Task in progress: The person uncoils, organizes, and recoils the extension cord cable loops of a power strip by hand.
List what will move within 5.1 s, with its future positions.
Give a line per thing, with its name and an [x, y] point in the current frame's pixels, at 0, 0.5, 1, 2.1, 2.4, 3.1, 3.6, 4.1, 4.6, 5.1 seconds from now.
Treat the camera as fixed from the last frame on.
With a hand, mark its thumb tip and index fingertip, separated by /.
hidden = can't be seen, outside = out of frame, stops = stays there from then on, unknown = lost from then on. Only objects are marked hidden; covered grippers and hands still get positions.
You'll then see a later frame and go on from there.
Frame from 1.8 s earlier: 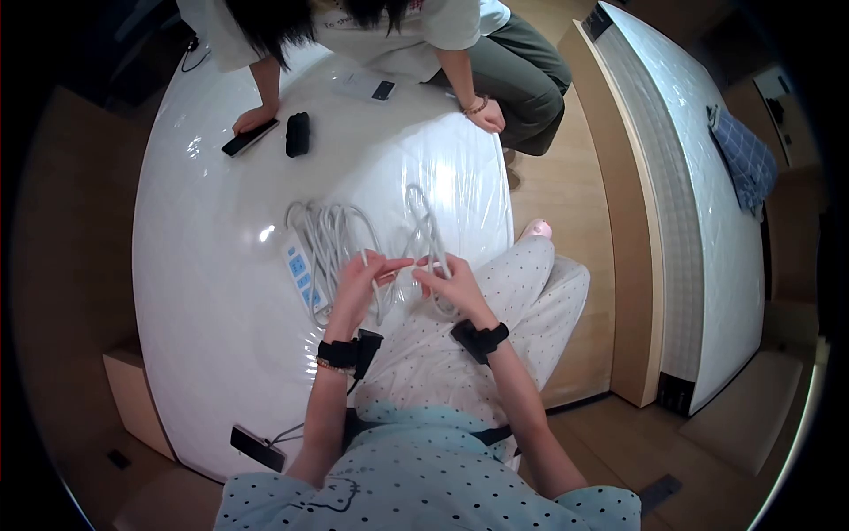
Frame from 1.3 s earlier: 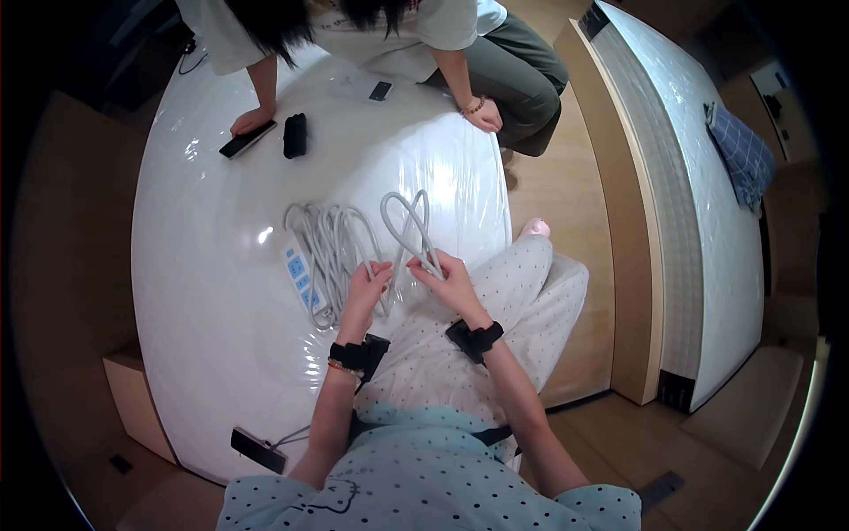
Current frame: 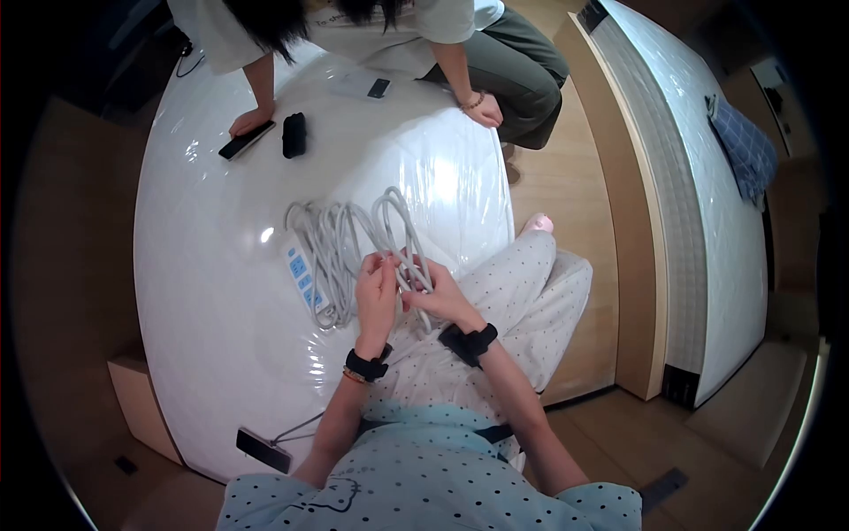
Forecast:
white power strip with long grey cord: [378, 252] [387, 247] [391, 251] [404, 248] [409, 248] [388, 253] [392, 256] [397, 254] [413, 254] [430, 249]
left hand: [392, 263]/[401, 260] [393, 278]/[390, 271] [390, 274]/[383, 257] [365, 298]/[360, 292] [397, 280]/[391, 261] [377, 265]/[382, 245] [394, 273]/[382, 247] [377, 296]/[367, 283] [353, 297]/[329, 283] [408, 267]/[407, 258]
right hand: [404, 295]/[396, 260] [440, 271]/[427, 244] [413, 265]/[419, 248] [465, 234]/[466, 224] [465, 239]/[463, 228] [410, 273]/[412, 267] [427, 263]/[417, 255] [421, 269]/[422, 267] [455, 265]/[459, 258] [467, 268]/[471, 261]

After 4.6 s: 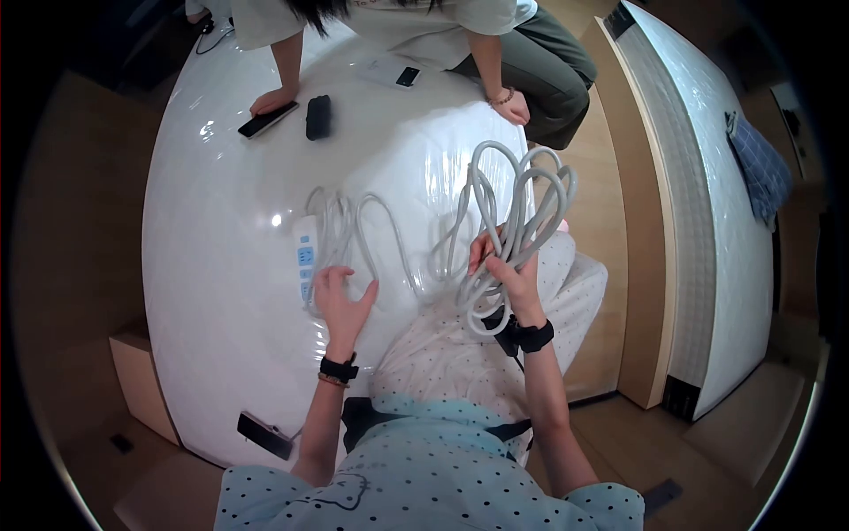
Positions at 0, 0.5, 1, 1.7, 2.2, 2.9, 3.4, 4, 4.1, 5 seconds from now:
white power strip with long grey cord: [444, 246] [457, 241] [422, 245] [423, 244] [430, 242] [447, 248] [442, 249] [467, 242] [472, 242] [454, 247]
left hand: [373, 285]/[349, 270] [431, 258]/[430, 250] [434, 269]/[425, 258] [422, 263]/[424, 251] [426, 272]/[427, 251] [411, 267]/[396, 247] [436, 287]/[437, 273] [413, 285]/[403, 267] [418, 282]/[415, 272] [412, 256]/[418, 245]
right hand: [487, 260]/[490, 253] [497, 263]/[501, 256] [447, 254]/[444, 243] [438, 270]/[440, 250] [449, 267]/[452, 243] [467, 251]/[459, 248] [455, 256]/[448, 242] [479, 253]/[473, 232] [483, 253]/[478, 231] [458, 261]/[453, 242]

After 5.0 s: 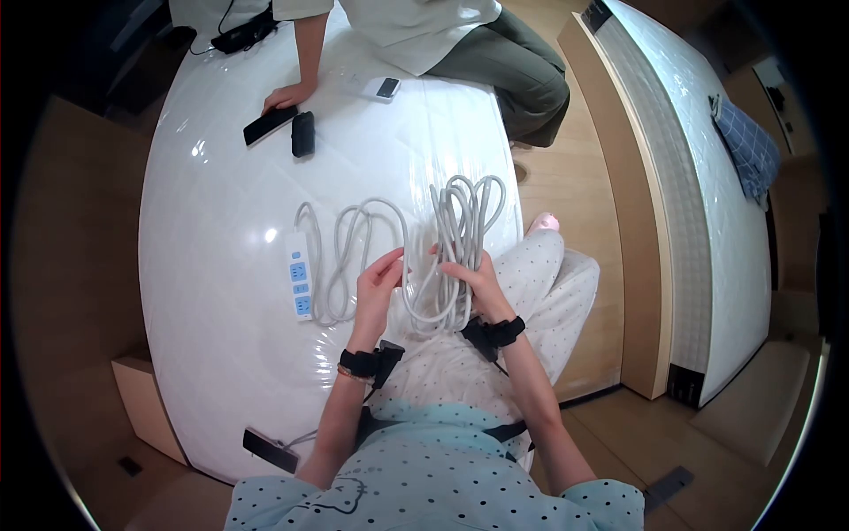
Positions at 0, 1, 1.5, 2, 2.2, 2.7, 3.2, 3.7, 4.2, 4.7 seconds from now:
white power strip with long grey cord: [440, 252] [435, 251] [444, 253] [439, 252] [443, 253] [435, 246] [437, 254] [428, 255] [434, 253] [345, 261]
left hand: [400, 265]/[406, 253] [417, 278]/[423, 258] [398, 274]/[398, 267] [414, 275]/[421, 249] [386, 268]/[378, 245] [408, 270]/[412, 249] [355, 256]/[344, 237] [421, 280]/[413, 244] [347, 277]/[320, 258] [335, 274]/[339, 263]
right hand: [445, 266]/[439, 247] [429, 266]/[440, 246] [445, 263]/[446, 248] [442, 264]/[441, 250] [448, 261]/[443, 242] [430, 261]/[435, 241] [432, 268]/[435, 248] [432, 271]/[420, 251] [441, 267]/[433, 248] [345, 298]/[347, 253]

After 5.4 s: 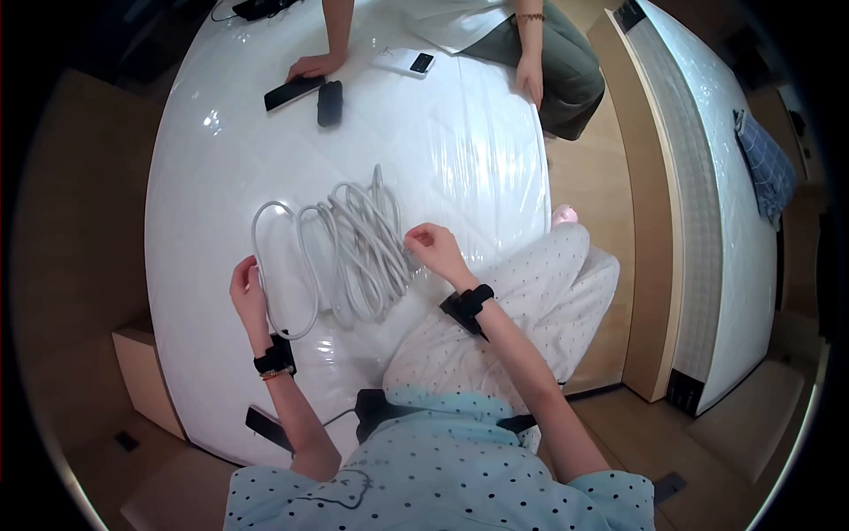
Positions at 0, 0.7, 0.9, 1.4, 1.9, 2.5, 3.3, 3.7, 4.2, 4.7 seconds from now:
white power strip with long grey cord: [348, 259] [382, 241] [380, 242] [400, 236] [394, 248] [430, 246] [444, 247] [431, 239] [423, 239] [420, 237]
left hand: [258, 268]/[250, 259] [448, 237]/[437, 213] [457, 230]/[464, 225] [440, 246]/[433, 231] [441, 258]/[430, 238] [372, 224]/[351, 218] [431, 223]/[436, 231] [430, 215]/[437, 243] [438, 226]/[445, 226] [426, 243]/[418, 226]
right hand: [406, 241]/[408, 237] [500, 236]/[497, 227] [479, 245]/[483, 227] [498, 256]/[488, 232] [467, 253]/[470, 249] [518, 247]/[527, 240] [535, 260]/[546, 254] [518, 251]/[523, 216] [498, 247]/[503, 220] [484, 269]/[488, 232]

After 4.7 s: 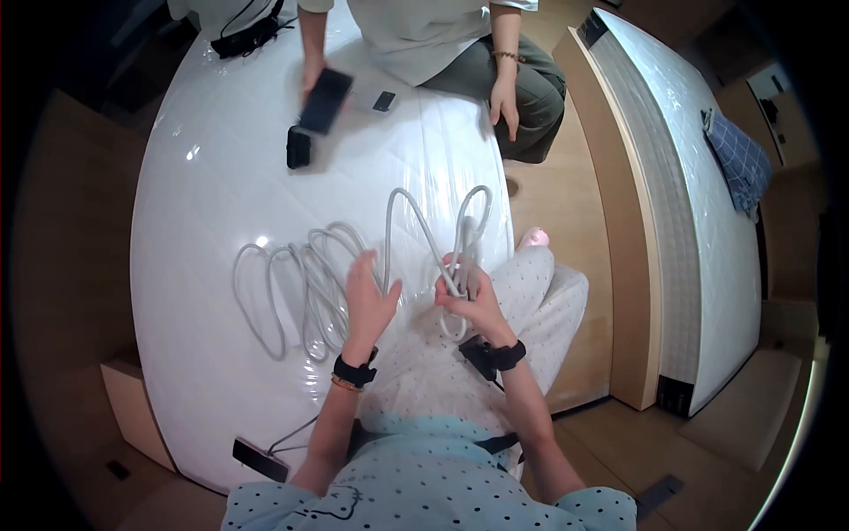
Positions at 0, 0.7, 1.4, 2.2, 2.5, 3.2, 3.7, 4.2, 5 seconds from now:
white power strip with long grey cord: [378, 272] [371, 278] [382, 274] [385, 279] [379, 283] [412, 273] stops
left hand: [388, 277]/[380, 261] [383, 288]/[370, 278] [396, 286]/[401, 272] [417, 294]/[412, 269] [390, 314]/[379, 304] [408, 296]/[410, 281] [394, 294]/[394, 286] [412, 289]/[411, 269] [388, 295]/[395, 286]
right hand: [441, 299]/[443, 263] [428, 293]/[430, 280] [425, 307]/[422, 283] [422, 299]/[422, 274] [435, 285]/[442, 269] [439, 293]/[440, 270] [422, 302]/[419, 286] [406, 300]/[418, 269] [418, 295]/[421, 280]

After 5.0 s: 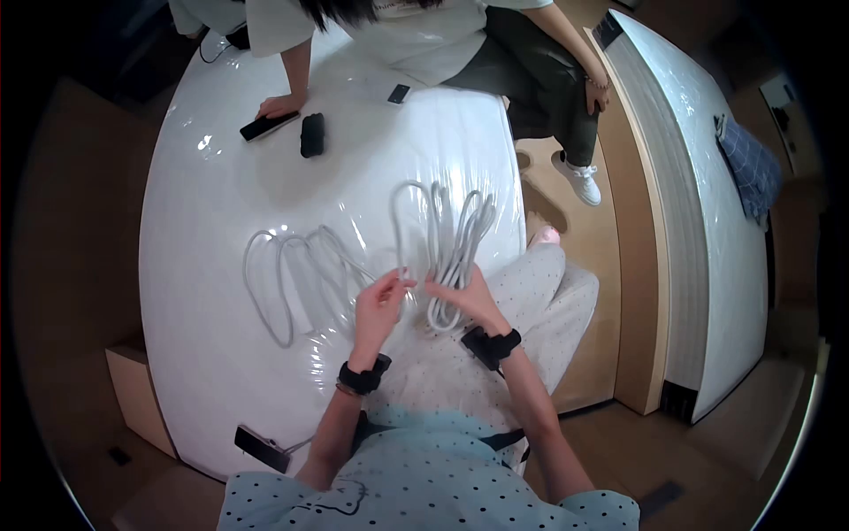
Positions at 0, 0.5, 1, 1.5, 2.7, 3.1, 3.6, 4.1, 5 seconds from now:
white power strip with long grey cord: [418, 265] [427, 264] [421, 265] [417, 265] [418, 268] [418, 270] [429, 262] [448, 263] [427, 260]
left hand: [400, 285]/[407, 277] [395, 277]/[395, 273] [394, 289]/[397, 269] [351, 244]/[358, 238] [319, 239]/[284, 176] [393, 282]/[391, 266] [386, 288]/[370, 272] [297, 278]/[297, 271] [416, 293]/[419, 278]
right hand: [430, 287]/[433, 271] [436, 289]/[437, 277] [417, 285]/[421, 270] [416, 285]/[417, 275] [418, 288]/[420, 279] [416, 293]/[420, 276] [428, 284]/[434, 263] [439, 275]/[448, 261] [424, 273]/[426, 266]

